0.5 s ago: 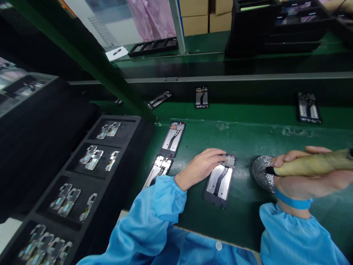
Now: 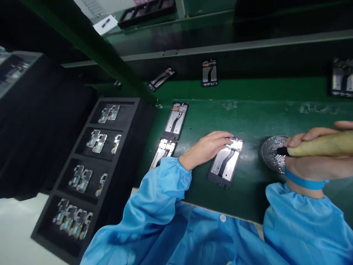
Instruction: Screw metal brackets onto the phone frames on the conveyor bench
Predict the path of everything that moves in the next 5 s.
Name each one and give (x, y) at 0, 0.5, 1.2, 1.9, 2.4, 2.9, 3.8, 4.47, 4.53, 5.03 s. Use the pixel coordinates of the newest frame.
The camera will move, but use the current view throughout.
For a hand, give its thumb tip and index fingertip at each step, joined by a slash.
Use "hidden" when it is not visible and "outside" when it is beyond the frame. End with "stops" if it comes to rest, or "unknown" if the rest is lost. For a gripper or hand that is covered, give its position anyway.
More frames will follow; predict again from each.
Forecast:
electric screwdriver with yellow grip: hidden (329, 143) outside outside (327, 134) (337, 137) (321, 133) outside outside (326, 130)
black and silver phone frame: (226, 162) (226, 162) (241, 171) stops
black and silver phone frame: (209, 73) (209, 73) (209, 73) (209, 73) (209, 73) (209, 73) (209, 73) (209, 73) (250, 61) (225, 98)
small metal bracket: (236, 144) (236, 144) (247, 151) (248, 151) (248, 152) (247, 151) (248, 151) (244, 151) stops
left hand: (227, 146)/(233, 145) (229, 147)/(233, 145) (240, 156)/(243, 153) (242, 156)/(244, 153) (242, 156)/(246, 153) (242, 156)/(245, 153) (242, 156)/(245, 153) (257, 91)/(260, 82) (258, 88)/(258, 81) (224, 117)/(231, 109)

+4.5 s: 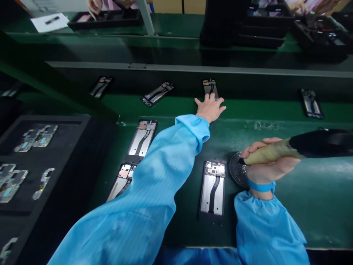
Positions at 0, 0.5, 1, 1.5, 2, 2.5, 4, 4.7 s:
electric screwdriver with yellow grip: (291, 147) (272, 152) (253, 157) (278, 164) (304, 151) hidden (305, 160) (297, 161)
black and silver phone frame: (212, 191) (212, 191) (212, 191) (211, 193) (213, 189) (206, 192) (211, 175) (264, 83)
black and silver phone frame: (210, 90) (191, 122) (165, 131) (173, 129) stops
black and silver phone frame: (158, 93) (158, 93) (158, 93) (158, 93) (158, 93) (158, 93) (158, 93) (192, 91)
small metal bracket: (215, 169) (215, 169) (215, 169) (217, 170) (217, 165) (216, 165) (212, 152) hidden
left hand: (224, 107)/(223, 101) (195, 135)/(201, 127) (188, 147)/(190, 134) (214, 176)/(218, 160) (211, 168)/(213, 159) (204, 163)/(214, 158) (215, 201)/(215, 188) (202, 112)/(201, 108)

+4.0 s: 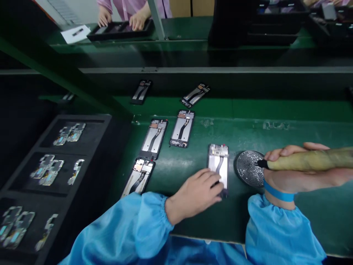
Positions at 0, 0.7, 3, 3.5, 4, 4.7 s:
electric screwdriver with yellow grip: (314, 160) (306, 162) hidden hidden (288, 156) (291, 157)
black and silver phone frame: (218, 169) (276, 98) stops
black and silver phone frame: (196, 94) (201, 93) (215, 169) stops
small metal bracket: (76, 172) (76, 172) (79, 167) (92, 177) (185, 182) (222, 146)
left hand: (221, 198)/(221, 186) (209, 113)/(209, 108) (86, 171)/(84, 168) (88, 185)/(96, 181) (171, 187)/(181, 185) (214, 148)/(218, 143)
right hand: outside/(302, 147) outside/(295, 150) unknown

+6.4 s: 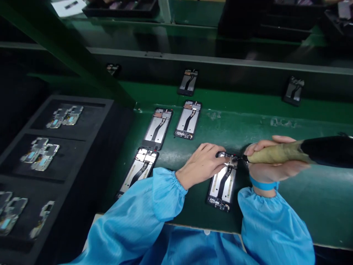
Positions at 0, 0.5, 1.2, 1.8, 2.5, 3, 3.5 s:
electric screwdriver with yellow grip: (301, 151) (289, 150) (308, 144) (304, 145) (305, 146) (306, 144) hidden
left hand: (224, 165)/(229, 160) (225, 165)/(229, 160) (222, 164)/(225, 159) (217, 163)/(220, 160) (217, 163)/(220, 161) (216, 163)/(220, 160) (219, 163)/(221, 160)
right hand: (309, 165)/(272, 139) (297, 164)/(264, 141) (320, 157)/(277, 138) (314, 157)/(275, 138) (316, 159)/(276, 138) (313, 157)/(275, 139) unknown

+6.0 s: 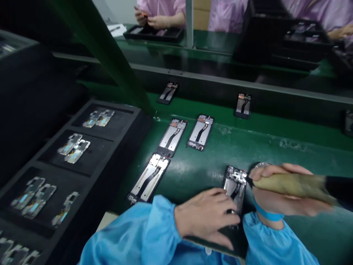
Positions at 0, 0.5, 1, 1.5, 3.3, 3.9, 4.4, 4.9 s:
electric screwdriver with yellow grip: (309, 187) (344, 186) (345, 183) (323, 169) (292, 175) (315, 174) stops
black and silver phone frame: (233, 193) (297, 122) (338, 127) stops
black and silver phone frame: (243, 105) (243, 105) (244, 114) (227, 178) (228, 185) stops
small metal bracket: (77, 151) (77, 151) (77, 151) (77, 151) (68, 142) (202, 174) (217, 169) (237, 164)
left hand: (235, 226)/(233, 210) (259, 134)/(263, 133) (251, 128)/(255, 122) (226, 208)/(229, 193) (69, 150)/(72, 147) (195, 177)/(194, 168) (210, 172)/(216, 165) (225, 165)/(231, 162)
right hand: (325, 202)/(281, 166) outside/(311, 168) outside/(310, 167) (341, 181)/(297, 164) (329, 192)/(288, 164) (323, 185)/(291, 162) stops

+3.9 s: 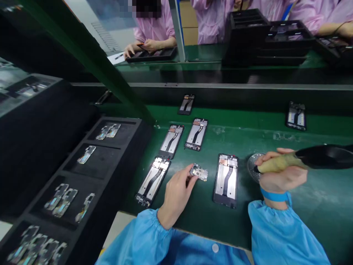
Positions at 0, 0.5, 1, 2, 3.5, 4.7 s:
electric screwdriver with yellow grip: (298, 159) (296, 157) (297, 157) (297, 157) (297, 156) (302, 142)
black and silver phone frame: (226, 180) (226, 180) (226, 180) (226, 181) (230, 190) (232, 196)
small metal bracket: (199, 172) (212, 166) (232, 160) (230, 161) (232, 171) (239, 173)
left hand: (194, 176)/(193, 168) (207, 170)/(212, 163) (221, 162)/(227, 159) (221, 164)/(226, 161) (246, 194)/(245, 186) (235, 178)/(238, 173)
right hand: (302, 167)/(277, 151) (301, 166)/(276, 151) (303, 167)/(276, 151) (303, 166)/(276, 151) (302, 165)/(275, 150) (265, 186)/(269, 178)

